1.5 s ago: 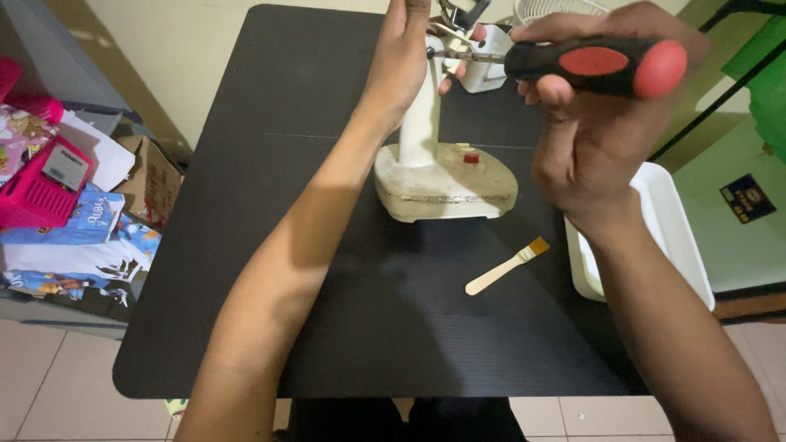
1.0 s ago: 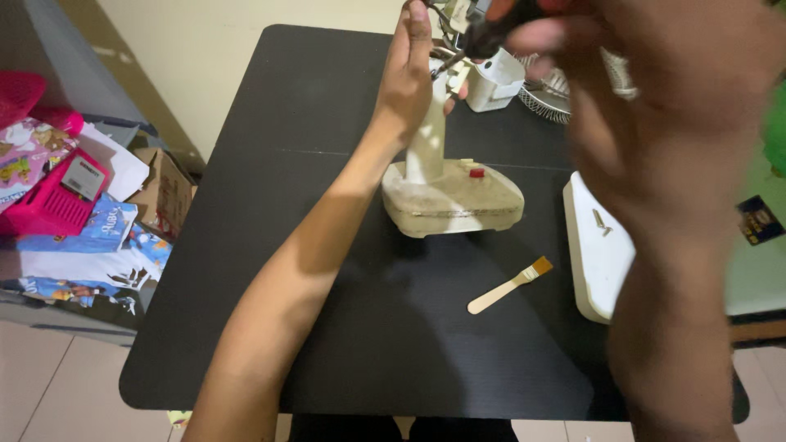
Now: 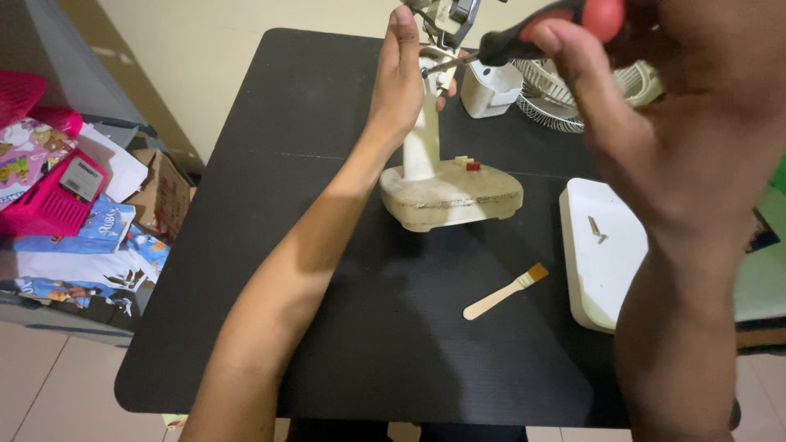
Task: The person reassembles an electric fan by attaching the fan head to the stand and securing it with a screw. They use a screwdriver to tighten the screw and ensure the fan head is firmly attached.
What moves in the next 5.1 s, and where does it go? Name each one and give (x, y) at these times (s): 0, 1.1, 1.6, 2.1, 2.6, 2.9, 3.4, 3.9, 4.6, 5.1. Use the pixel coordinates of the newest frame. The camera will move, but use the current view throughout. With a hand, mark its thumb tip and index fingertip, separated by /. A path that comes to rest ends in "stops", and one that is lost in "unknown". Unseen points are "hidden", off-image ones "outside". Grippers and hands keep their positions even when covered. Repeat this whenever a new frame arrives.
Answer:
red and black screwdriver: (528, 39) (525, 45) (507, 58) (492, 52) (505, 49) (502, 54) (504, 44) (502, 47) (513, 62) (516, 76)
left hand: (403, 13)/(437, 14) (417, 23)/(440, 30) (411, 24)/(434, 28) (410, 22)/(437, 29) (388, 32)/(446, 37) (384, 30)/(455, 64) (389, 29)/(449, 56) (389, 33)/(437, 45) (425, 35)/(433, 28) (392, 33)/(443, 48)
right hand: (576, 47)/(592, 16) (576, 50)/(571, 19) (574, 58)/(544, 25) (562, 46)/(538, 19) (571, 42)/(551, 21) (562, 44)/(544, 30) (577, 47)/(562, 37) (586, 50)/(571, 39) (557, 81)/(583, 39) (537, 112)/(582, 48)

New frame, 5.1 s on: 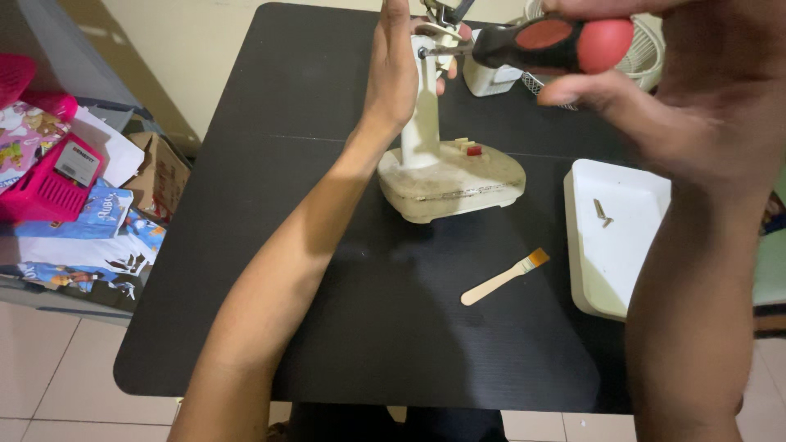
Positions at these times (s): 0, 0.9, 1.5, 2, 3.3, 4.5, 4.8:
red and black screwdriver: (528, 45) (514, 29) (517, 19) (512, 19) (501, 21) (499, 24) (494, 25)
left hand: outside/(446, 16) (392, 4)/(454, 30) (420, 1)/(436, 4) (429, 6)/outside (434, 4)/(443, 13) (433, 6)/(451, 13) (435, 7)/(450, 18)
right hand: (551, 87)/(608, 11) (574, 73)/(605, 15) (595, 64)/(627, 12) (596, 57)/(621, 8) (599, 73)/(611, 33) (597, 72)/(599, 41) (608, 75)/(607, 47)

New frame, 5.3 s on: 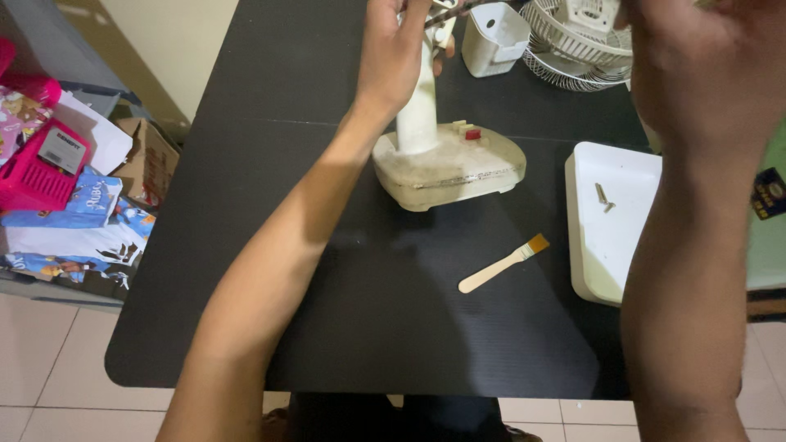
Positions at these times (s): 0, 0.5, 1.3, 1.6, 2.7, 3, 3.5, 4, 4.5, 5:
white fan stand with motor: (429, 119) (428, 128) (416, 115) stops
red and black screwdriver: (470, 5) (735, 131) (664, 170) (656, 180) (654, 193) stops
left hand: outside/(448, 3) (452, 6)/(458, 26) (454, 18)/(454, 28) (451, 27)/(450, 37) outside/(458, 23) outside/(459, 27) outside/(460, 32) (363, 4)/(458, 29) outside/(448, 25) (346, 2)/(449, 32)
right hand: outside (721, 13)/(723, 28) (656, 110)/(674, 126) (641, 126)/(658, 137) (629, 137)/(643, 141) (628, 135)/(640, 137) (626, 137)/(643, 140) (621, 134)/(644, 138) (618, 132)/(643, 136) (617, 128)/(641, 132)

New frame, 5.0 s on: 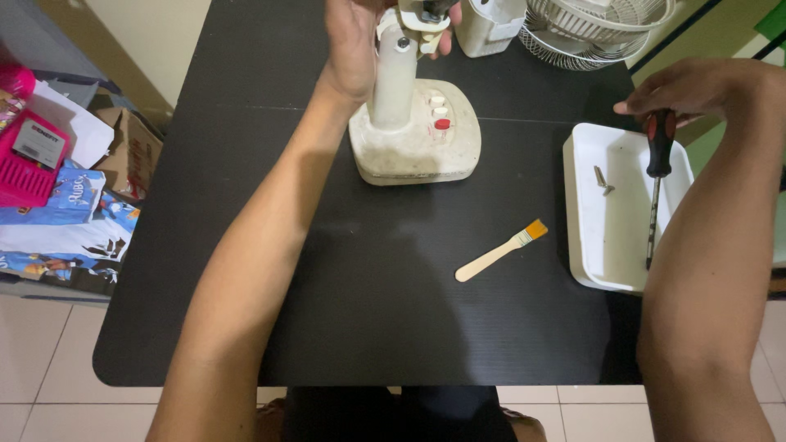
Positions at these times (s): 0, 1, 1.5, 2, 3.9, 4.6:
white fan stand with motor: (405, 97) (408, 97) (412, 96) (408, 96) (404, 74) (414, 64)
red and black screwdriver: (657, 176) (661, 147) stops
white plastic rear fan grille: (598, 12) (599, 9) outside outside hidden hidden
left hand: outside/(441, 9) outside outside outside/(459, 10) outside outside
right hand: (618, 110)/(642, 114) (610, 67)/(628, 23) (669, 0)/outside outside outside outside

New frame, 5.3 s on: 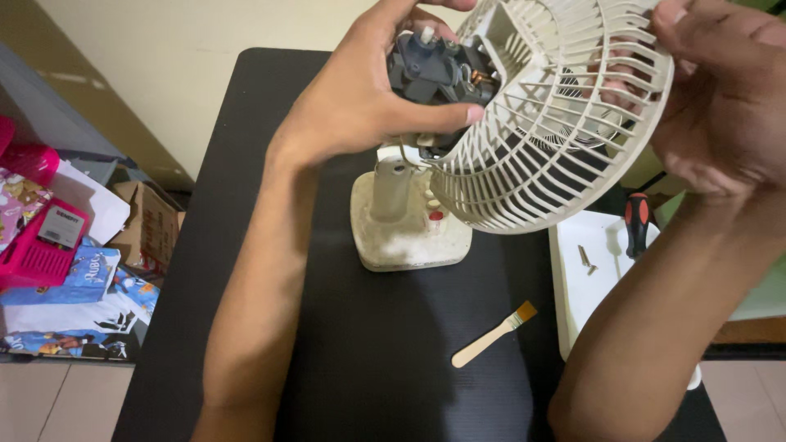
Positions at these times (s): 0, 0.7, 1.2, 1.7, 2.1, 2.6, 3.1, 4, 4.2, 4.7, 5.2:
white plastic rear fan grille: (553, 110) (558, 107) (555, 96) (554, 90) (543, 108) (552, 95) (564, 88) (565, 95) stops
white motor cover: hidden hidden hidden hidden hidden hidden (241, 25) (326, 59) (387, 74) (409, 80) (411, 84)
left hand: (474, 124)/(468, 14) (415, 52)/(454, 19) (422, 47)/(458, 23) (397, 26)/(410, 27) (460, 88)/(457, 65) (414, 74)/(399, 43) (239, 42)/outside (340, 125)/(308, 13) (397, 139)/(364, 5) (417, 148)/(392, 12) (426, 136)/(408, 22)
right hand: (685, 35)/(683, 85) (680, 10)/(637, 28) (586, 70)/(583, 49) (570, 94)/(568, 63) (565, 116)/(562, 79) (591, 92)/(584, 62) (605, 83)/(599, 56) (614, 72)/(602, 50) (603, 62)/(590, 47) (605, 52)/(585, 51) (590, 82)/(580, 32)

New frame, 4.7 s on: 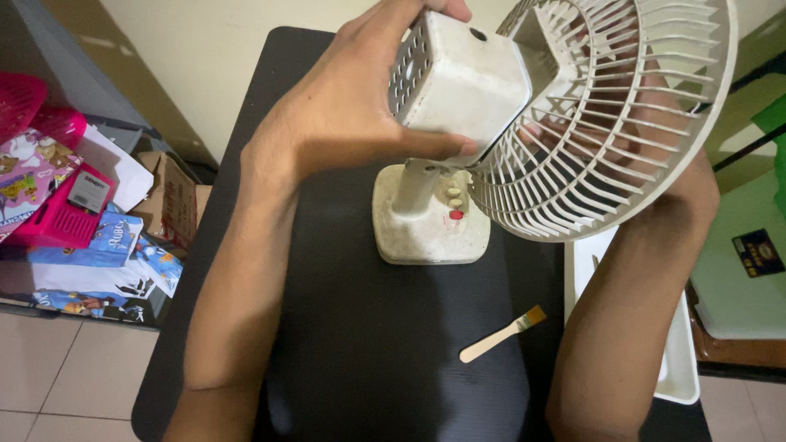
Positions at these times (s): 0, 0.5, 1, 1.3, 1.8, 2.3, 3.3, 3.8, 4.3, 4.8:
white plastic rear fan grille: (604, 113) (604, 113) (610, 110) (616, 110) (609, 106) (610, 100) (590, 101) (591, 107) (579, 110) (572, 118)
white motor cover: (461, 86) (463, 91) (471, 92) (476, 92) (476, 93) (473, 82) (466, 88) (473, 95) (466, 100) (461, 97)
left hand: (461, 155)/(456, 17) (474, 145)/(473, 30) (492, 124)/(488, 32) (501, 122)/(492, 37) (512, 119)/(506, 30) (475, 145)/(466, 18) (482, 124)/(449, 21) (511, 116)/(478, 41) (504, 104)/(469, 19) (372, 53)/(420, 24)
right hand: (653, 69)/(630, 64) (634, 99)/(629, 46) (651, 51)/(608, 44) (639, 52)/(598, 45) (628, 65)/(594, 56) (526, 116)/(562, 53) (555, 113)/(554, 96) (544, 111)/(554, 97) (538, 111)/(560, 69) (581, 139)/(597, 91)

